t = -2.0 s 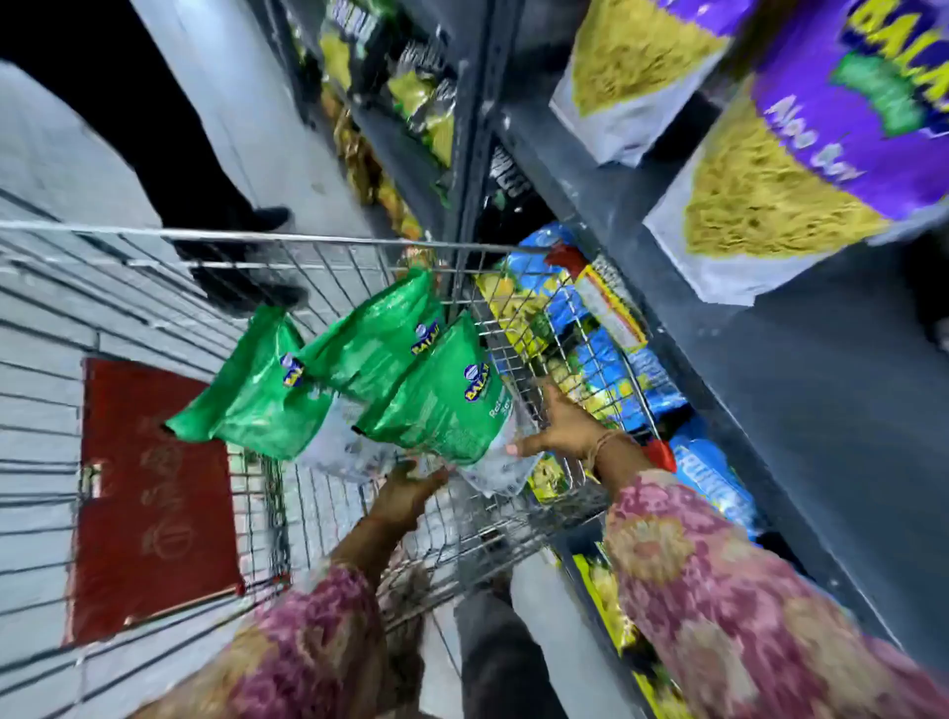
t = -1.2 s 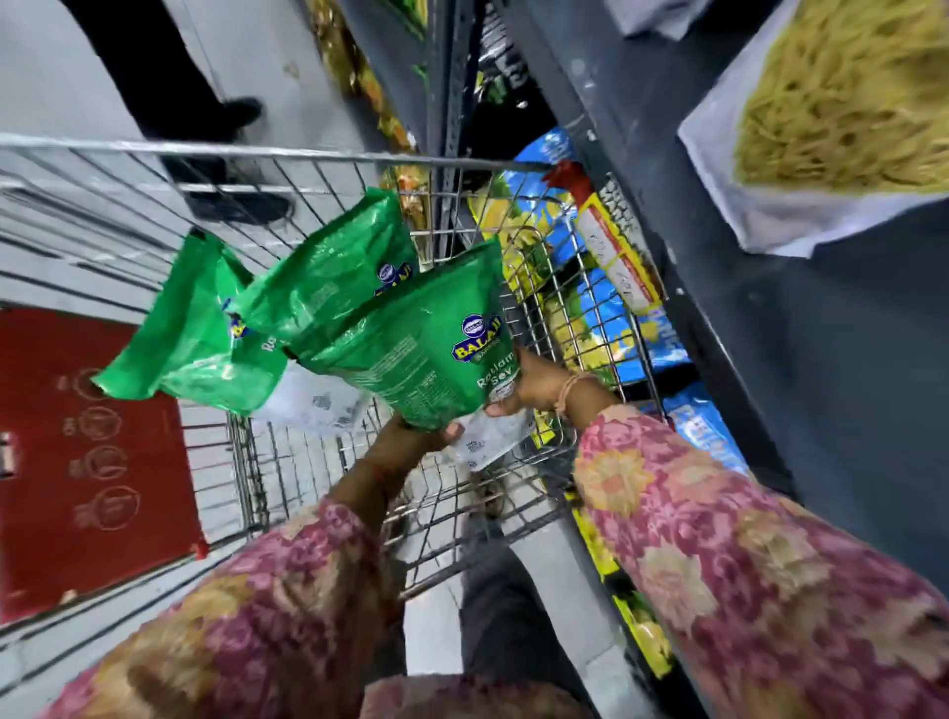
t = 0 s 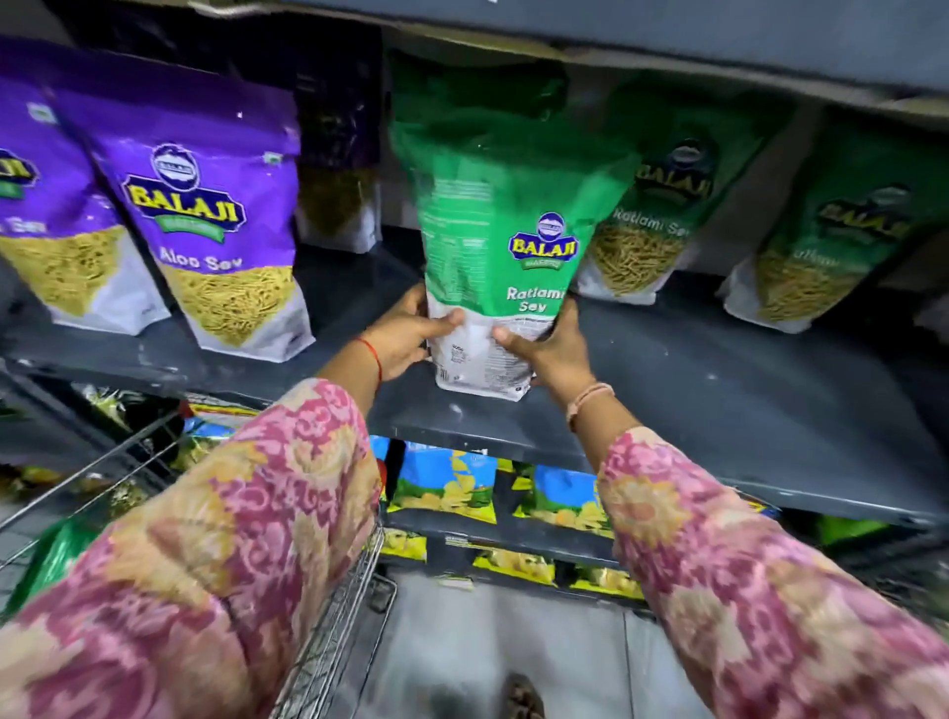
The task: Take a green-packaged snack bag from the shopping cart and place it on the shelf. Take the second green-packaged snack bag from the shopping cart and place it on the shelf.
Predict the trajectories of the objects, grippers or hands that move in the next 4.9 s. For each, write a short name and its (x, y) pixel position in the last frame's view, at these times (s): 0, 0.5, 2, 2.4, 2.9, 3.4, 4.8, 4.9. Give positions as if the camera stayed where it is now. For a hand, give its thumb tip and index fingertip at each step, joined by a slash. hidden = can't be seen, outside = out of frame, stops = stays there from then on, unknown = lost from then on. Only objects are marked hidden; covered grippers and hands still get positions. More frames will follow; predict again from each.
green Balaji Ratlami Sev bag: (501, 252) (488, 249) (525, 285) stops
green Balaji Ratlami Sev bag: (47, 563) (47, 563) (47, 563) (47, 563) (90, 609) (36, 548) (752, 301) (751, 298)
left hand: (459, 317)/(455, 286) (498, 326)/(450, 329) (184, 577)/(154, 582) (190, 616)/(180, 673) (229, 611)/(223, 620) (177, 631)/(158, 645) (649, 395)/(634, 346) (647, 390)/(633, 340)
right hand: (491, 334)/(536, 302) (456, 413)/(508, 376) (313, 503)/(370, 454) (218, 600)/(218, 515) (231, 598)/(213, 559) (178, 621)/(190, 541) (684, 401)/(721, 354) (681, 395)/(722, 351)

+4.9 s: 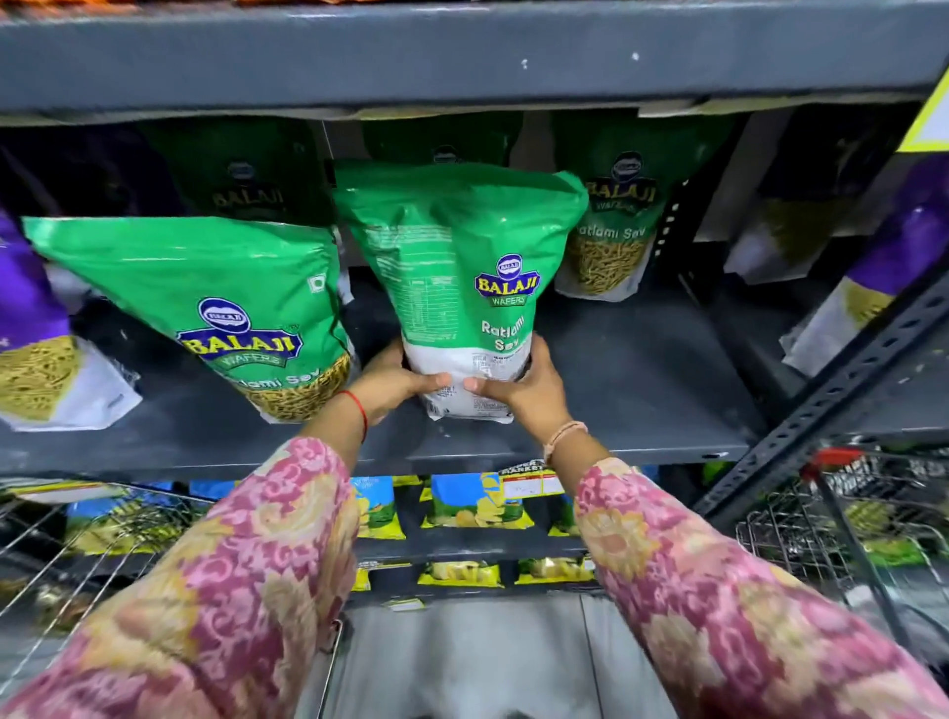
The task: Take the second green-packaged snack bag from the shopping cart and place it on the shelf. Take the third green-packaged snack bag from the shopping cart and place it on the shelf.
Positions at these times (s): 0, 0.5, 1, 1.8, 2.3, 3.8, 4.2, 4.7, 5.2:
green Balaji Ratlami Sev bag: outside outside outside outside outside outside (249, 446) (695, 329) (654, 287)
left hand: (445, 385)/(437, 340) (498, 403)/(475, 407) (389, 366)/(407, 381) (52, 691)/(19, 705) outside outside (297, 567)/(256, 510) (671, 428)/(601, 371) (655, 372)/(599, 331)
right hand: (463, 384)/(508, 334) (494, 381)/(512, 372) (501, 409)/(501, 382) (169, 663)/(193, 569) outside outside (302, 563)/(333, 490) (652, 429)/(698, 386) (638, 387)/(720, 355)

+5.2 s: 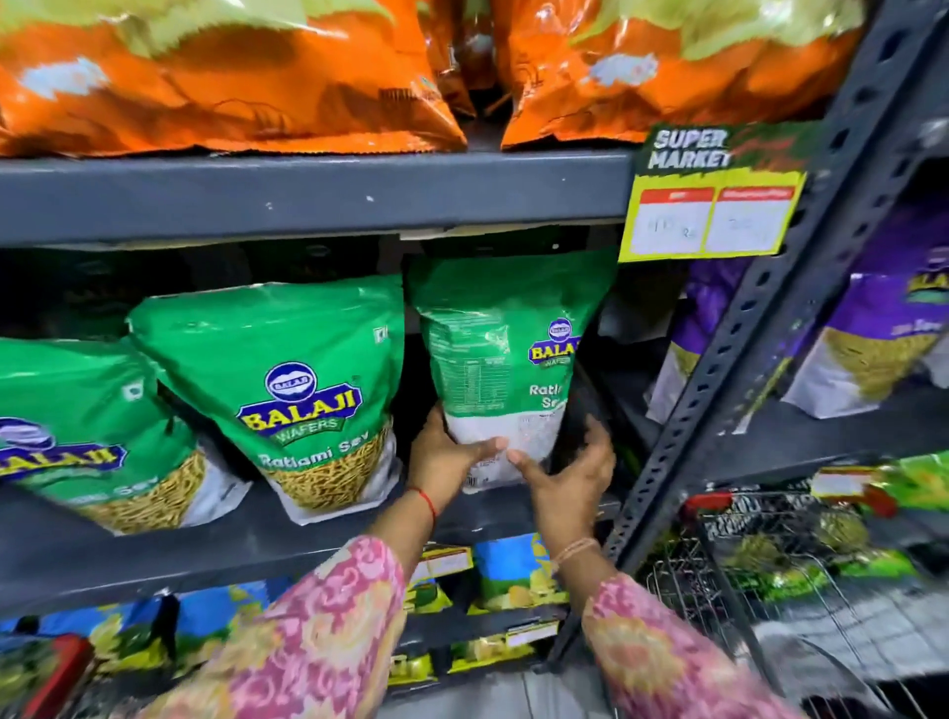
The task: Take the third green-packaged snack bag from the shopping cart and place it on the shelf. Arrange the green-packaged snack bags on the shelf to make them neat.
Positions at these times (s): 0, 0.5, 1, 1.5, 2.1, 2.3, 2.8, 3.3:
green Balaji Ratlami Sev bag: (74, 442) (74, 442) (74, 442) (74, 442) (108, 426) (75, 414) (36, 413) (18, 424)
green Balaji Ratlami Sev bag: (504, 363) (512, 378) (512, 378) (521, 395) stops
left hand: (515, 443)/(469, 404) (462, 436)/(465, 441) (452, 462)/(468, 442) (270, 571)/(290, 537) (94, 480)/(102, 469) (37, 480)/(101, 479) (61, 495)/(68, 489) (66, 526)/(46, 491)
right hand: (504, 458)/(577, 420) (525, 500)/(550, 457) (559, 461)/(555, 453) (402, 622)/(408, 592) (166, 506)/(201, 452) (104, 495)/(165, 458) (58, 495)/(144, 495) (39, 508)/(143, 473)

